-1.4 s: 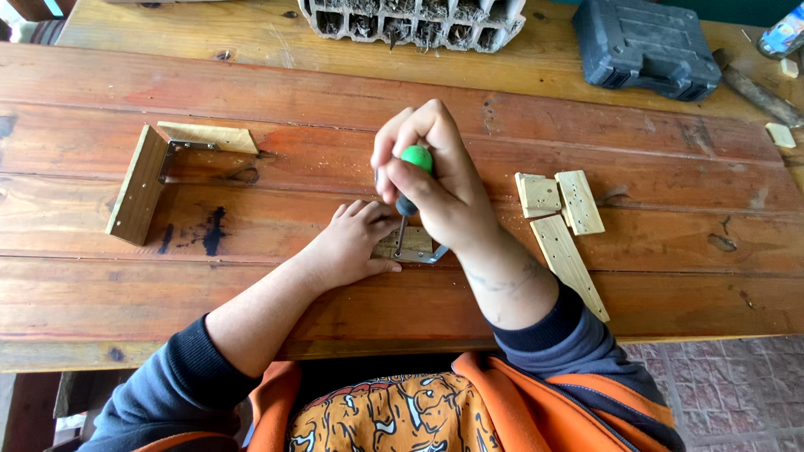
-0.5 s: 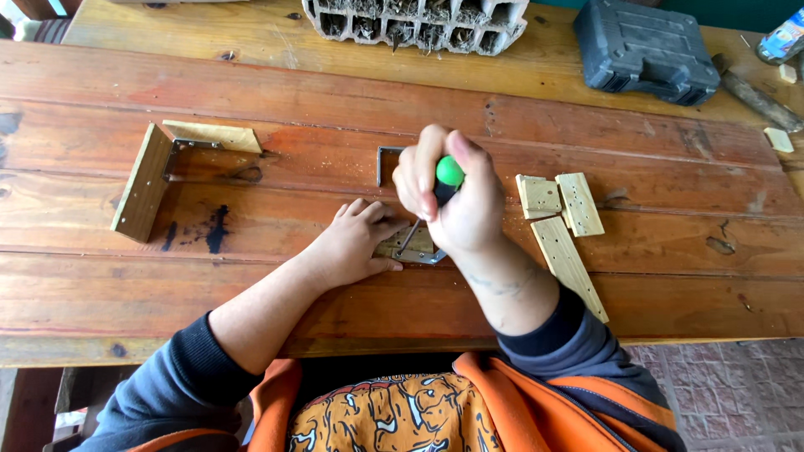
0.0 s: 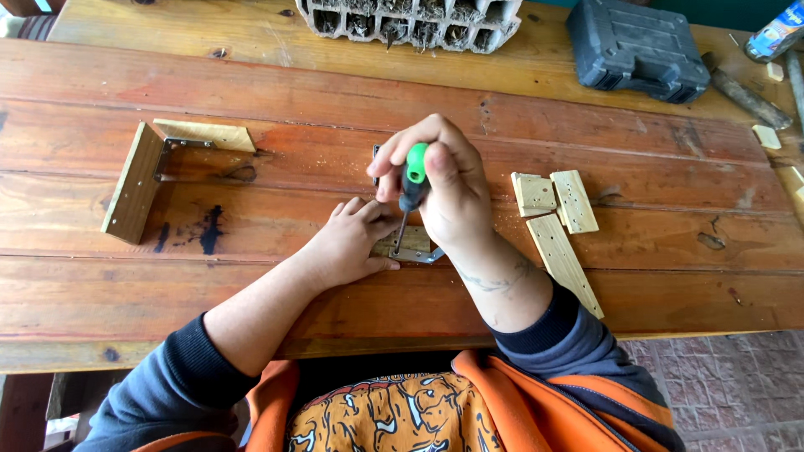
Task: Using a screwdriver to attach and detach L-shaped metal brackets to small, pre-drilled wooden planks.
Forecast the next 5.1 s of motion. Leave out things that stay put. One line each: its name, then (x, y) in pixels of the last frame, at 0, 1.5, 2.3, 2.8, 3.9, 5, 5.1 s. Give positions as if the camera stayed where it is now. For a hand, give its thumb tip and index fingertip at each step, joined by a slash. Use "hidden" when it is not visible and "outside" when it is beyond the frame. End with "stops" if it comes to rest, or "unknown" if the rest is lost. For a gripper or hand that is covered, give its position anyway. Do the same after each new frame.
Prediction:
green and black screwdriver: (410, 198) (415, 210) (418, 212) (432, 208) (425, 184) (424, 191) (427, 192)
left hand: (396, 274)/(398, 224) (396, 274)/(390, 227) (398, 271)/(402, 222) (394, 257)/(400, 246) stops
right hand: (435, 150)/(394, 162) (430, 203)/(408, 179) (431, 193)/(415, 168) (459, 155)/(423, 185) (429, 148)/(433, 134) (460, 141)/(403, 173) (477, 159)/(419, 150)

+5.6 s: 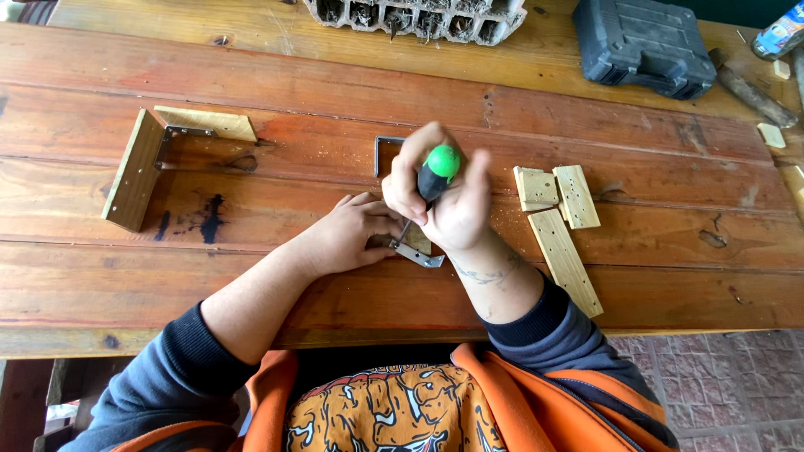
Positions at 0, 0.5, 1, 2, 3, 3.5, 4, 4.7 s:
green and black screwdriver: (427, 191) (424, 203) (431, 185) (433, 188) (453, 181) (453, 176) (452, 176) (477, 178)
small drilled wooden plank: (408, 236) (402, 236) (409, 232) (406, 234) (408, 233) (408, 232) (409, 233) (392, 231)
left hand: (397, 255)/(401, 236) (396, 257)/(395, 236) (397, 255)/(394, 237) (396, 257)/(393, 238) (394, 248)/(394, 236) (398, 246)/(390, 232) (399, 248)/(402, 242) (412, 205)/(417, 198)
right hand: (492, 152)/(402, 169) (428, 179)/(407, 179) (465, 137)/(445, 134) (439, 178)/(437, 154) (475, 149)/(451, 149) (470, 148)/(447, 147) (474, 141)/(451, 141) (514, 143)/(484, 140)

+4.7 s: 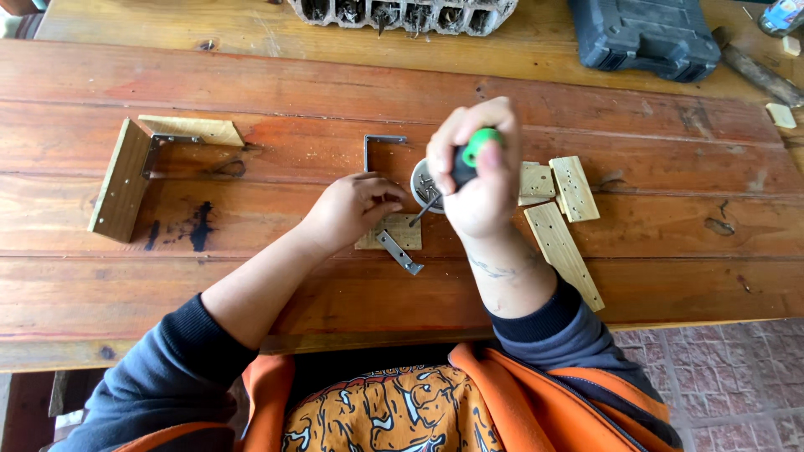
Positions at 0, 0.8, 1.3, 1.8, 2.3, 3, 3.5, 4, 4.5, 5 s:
green and black screwdriver: (457, 176) (437, 171) (334, 114) (328, 113) (328, 114) (337, 113) (323, 98) (358, 114) (361, 115) (433, 207)
L-shaped metal bracket: (398, 252) (398, 252) (396, 254) (388, 243) (376, 154) (362, 147) (371, 140) stops
small drilled wooden plank: (389, 232) (389, 232) (389, 232) (389, 232) (389, 232) (389, 232) (381, 228) (488, 233) (553, 233) (558, 237)
left hand: (401, 204)/(407, 196) (410, 199)/(419, 206) (324, 146)/(327, 154) (319, 146)/(325, 147) (332, 148)/(342, 150) (339, 149)/(349, 148) (328, 132)/(340, 135) (338, 146)/(350, 149) (336, 147)/(347, 147) (382, 205)/(384, 202)
right hand: (492, 138)/(464, 136) (468, 164)/(483, 121) (418, 248)/(413, 247) (408, 251)/(406, 250) (396, 148)/(394, 141) (368, 143)/(367, 138) (401, 260)/(385, 211) (486, 268)/(500, 233) (536, 263)/(559, 243) (468, 253)/(483, 223)

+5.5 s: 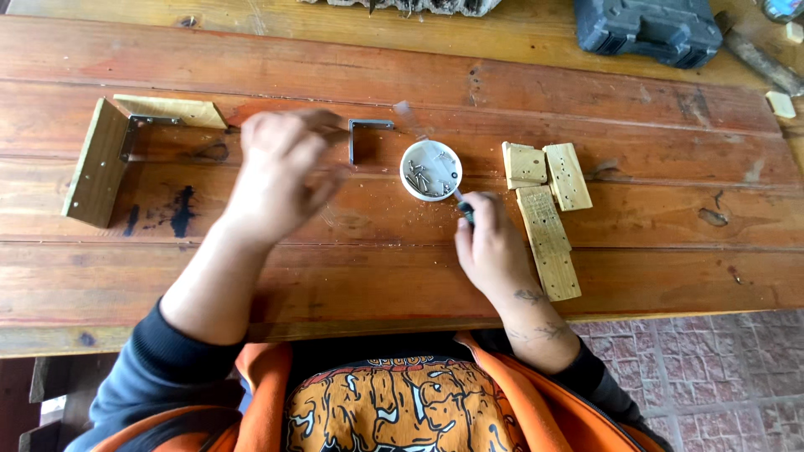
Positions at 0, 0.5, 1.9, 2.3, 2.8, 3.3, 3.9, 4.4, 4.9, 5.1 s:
green and black screwdriver: (462, 203) (491, 208) (484, 204) (484, 204) (485, 192) (486, 179) (436, 130) (375, 139) (360, 147) (344, 148)
two wooden planks joined in an L by a bracket: (126, 131) (126, 131) (369, 224) (368, 216) (353, 198) (355, 197) (358, 199) stops
left hand: (353, 174)/(330, 154) (112, 184)/(92, 158) (354, 153)/(363, 167) (380, 232)/(370, 169) (351, 217)/(365, 149) (357, 221)/(360, 168) (350, 224)/(359, 172) (356, 230)/(370, 160) stops
right hand: (463, 220)/(464, 197) (505, 233)/(495, 211) (419, 255)/(425, 215) (419, 251)/(420, 218) (497, 221)/(502, 191) (509, 200)/(515, 178) (508, 81)/(494, 78) (456, 99)/(435, 103) (430, 97)/(399, 58) (426, 110)/(405, 90)

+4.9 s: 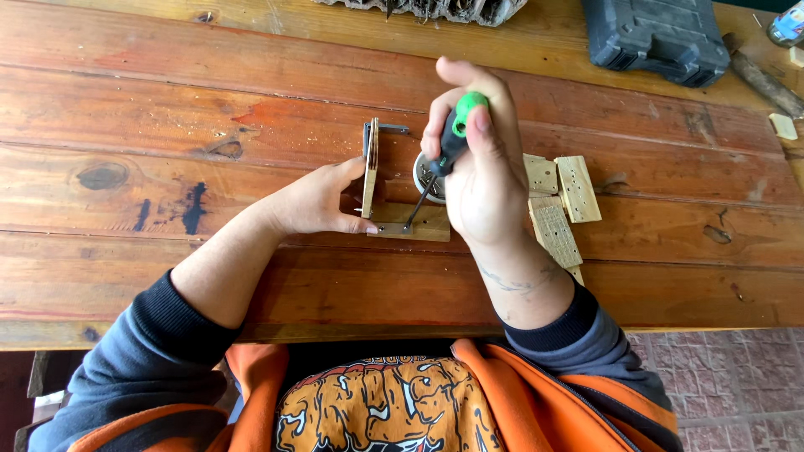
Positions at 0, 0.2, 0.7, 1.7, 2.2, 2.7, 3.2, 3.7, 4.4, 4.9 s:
green and black screwdriver: (442, 163) (443, 167) (465, 154) (464, 150) (481, 159) (479, 175) (469, 158) (457, 164) (476, 182) (463, 173)
left hand: (376, 233)/(389, 173) (376, 230)/(389, 171) (377, 233)/(378, 192) (375, 231)/(381, 188) (377, 232)/(381, 189) (383, 239)/(378, 189) (377, 234)/(380, 195) (376, 234)/(384, 181) (378, 235)/(382, 188) (385, 238)/(376, 189)
right hand: (479, 110)/(443, 69) (478, 124)/(451, 102) (506, 98)/(468, 106) (454, 81)/(455, 85) (495, 126)/(441, 104) (491, 133)/(431, 145) (427, 98)/(431, 116) (497, 97)/(437, 123) (479, 128)/(460, 167) (502, 84)/(444, 140)

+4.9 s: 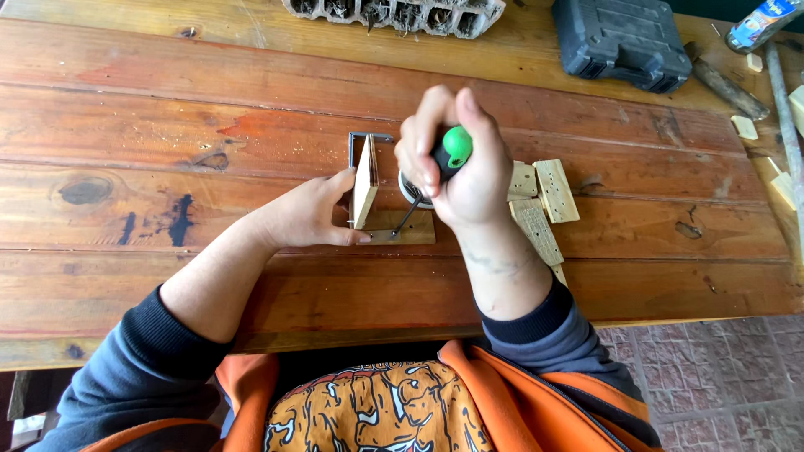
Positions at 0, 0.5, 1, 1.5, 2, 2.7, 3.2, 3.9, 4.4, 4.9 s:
green and black screwdriver: (436, 173) (438, 166) (429, 159) (426, 157) (446, 174) (433, 171) (445, 160) (423, 147) (433, 165) (437, 165)
left hand: (371, 245)/(361, 197) (366, 243)/(360, 192) (371, 237)/(363, 188) (371, 240)/(363, 189) (370, 241)/(363, 190) (366, 239)/(370, 178) (361, 236)/(364, 200) (361, 238)/(364, 197) (359, 239)/(369, 192) (361, 238)/(366, 190)
right hand: (474, 94)/(424, 147) (502, 93)/(441, 117) (462, 97)/(442, 93) (442, 100)/(434, 101) (509, 134)/(443, 154) (444, 152)/(441, 151) (501, 78)/(457, 105) (457, 81)/(422, 80) (453, 91)/(422, 109) (465, 88)/(445, 111)

